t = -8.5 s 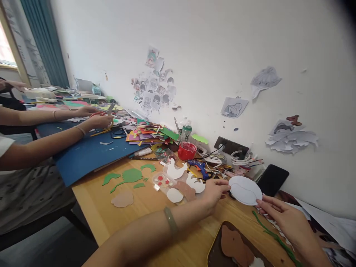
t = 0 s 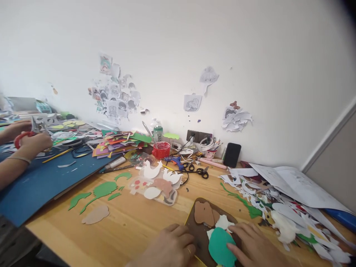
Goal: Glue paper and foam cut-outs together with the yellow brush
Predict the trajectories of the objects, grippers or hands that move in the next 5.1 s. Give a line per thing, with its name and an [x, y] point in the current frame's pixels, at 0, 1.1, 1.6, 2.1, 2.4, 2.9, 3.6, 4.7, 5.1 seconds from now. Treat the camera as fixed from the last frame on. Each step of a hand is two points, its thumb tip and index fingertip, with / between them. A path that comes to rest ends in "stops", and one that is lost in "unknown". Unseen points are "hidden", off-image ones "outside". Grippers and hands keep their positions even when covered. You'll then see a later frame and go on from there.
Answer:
brown foam cut-out: [204, 214] [210, 216] [206, 202] [188, 185] [180, 189] [175, 199] [177, 206] [186, 215] [213, 222]
gray and yellow foam cut-out: hidden hidden [203, 219] [204, 218] [212, 219] [215, 215] [221, 196] [226, 195] [230, 201]
brown tray with yellow rim: [212, 233] [205, 240] [206, 235] stops
left hand: [195, 251]/[192, 250] [206, 221]/[204, 218] [201, 204]/[203, 206] [184, 188]/[190, 189] [175, 193]/[180, 195] [171, 203]/[175, 204] [175, 208]/[178, 210] [186, 215]/[189, 216] [215, 224]/[220, 217]

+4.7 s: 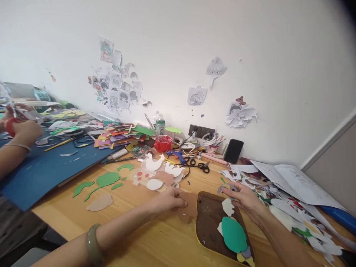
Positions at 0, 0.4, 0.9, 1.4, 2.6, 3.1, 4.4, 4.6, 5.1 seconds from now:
brown foam cut-out: [188, 207] [215, 215] [207, 218] [187, 212] [170, 229] [167, 229] stops
gray and yellow foam cut-out: [227, 190] [232, 196] [215, 203] [192, 200] [177, 223] [175, 222] stops
brown tray with yellow rim: [222, 229] [222, 229] [222, 229] [222, 229] [217, 223] [218, 224] [216, 221] stops
left hand: [189, 207]/[191, 208] [217, 216]/[222, 210] [206, 187]/[218, 205] [185, 188]/[196, 197] [176, 206]/[175, 212] [171, 203]/[172, 209] [159, 209]/[166, 213] [160, 210]/[166, 214] [160, 211]/[165, 217]
right hand: [224, 187]/[223, 186] [230, 191]/[228, 189] [209, 204]/[208, 200] [196, 187]/[192, 179] [214, 234]/[210, 229] [214, 232]/[214, 235] [208, 191]/[206, 194] [217, 192]/[215, 194] [203, 199]/[204, 202]

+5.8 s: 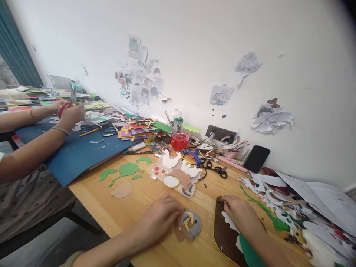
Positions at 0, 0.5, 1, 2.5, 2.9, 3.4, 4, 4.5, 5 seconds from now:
small dark gray foam piece: hidden hidden [225, 200] [186, 218] [189, 222] [189, 222] hidden hidden hidden
left hand: [177, 211]/[183, 218] [178, 210]/[182, 219] [178, 210]/[183, 218] [178, 211]/[181, 219] [178, 211]/[182, 219] [178, 211]/[182, 219] [193, 218]/[200, 216] [202, 222]/[207, 229] [194, 209]/[196, 217]
right hand: [223, 202]/[223, 202] [220, 205]/[219, 207] [221, 201]/[222, 202] [194, 214]/[186, 217] [223, 200]/[221, 206] [222, 198]/[221, 205] [195, 212]/[198, 217] [203, 221]/[203, 226] [228, 187]/[224, 186]

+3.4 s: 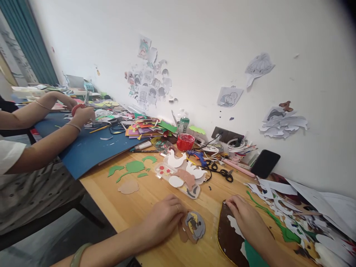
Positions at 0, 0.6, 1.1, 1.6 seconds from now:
left hand: [183, 211]/[186, 219] [198, 219]/[206, 218] [208, 224]/[213, 232] [200, 210]/[201, 219]
right hand: [227, 202]/[226, 209] [200, 214]/[202, 219] [208, 223]/[208, 229] [234, 191]/[230, 190]

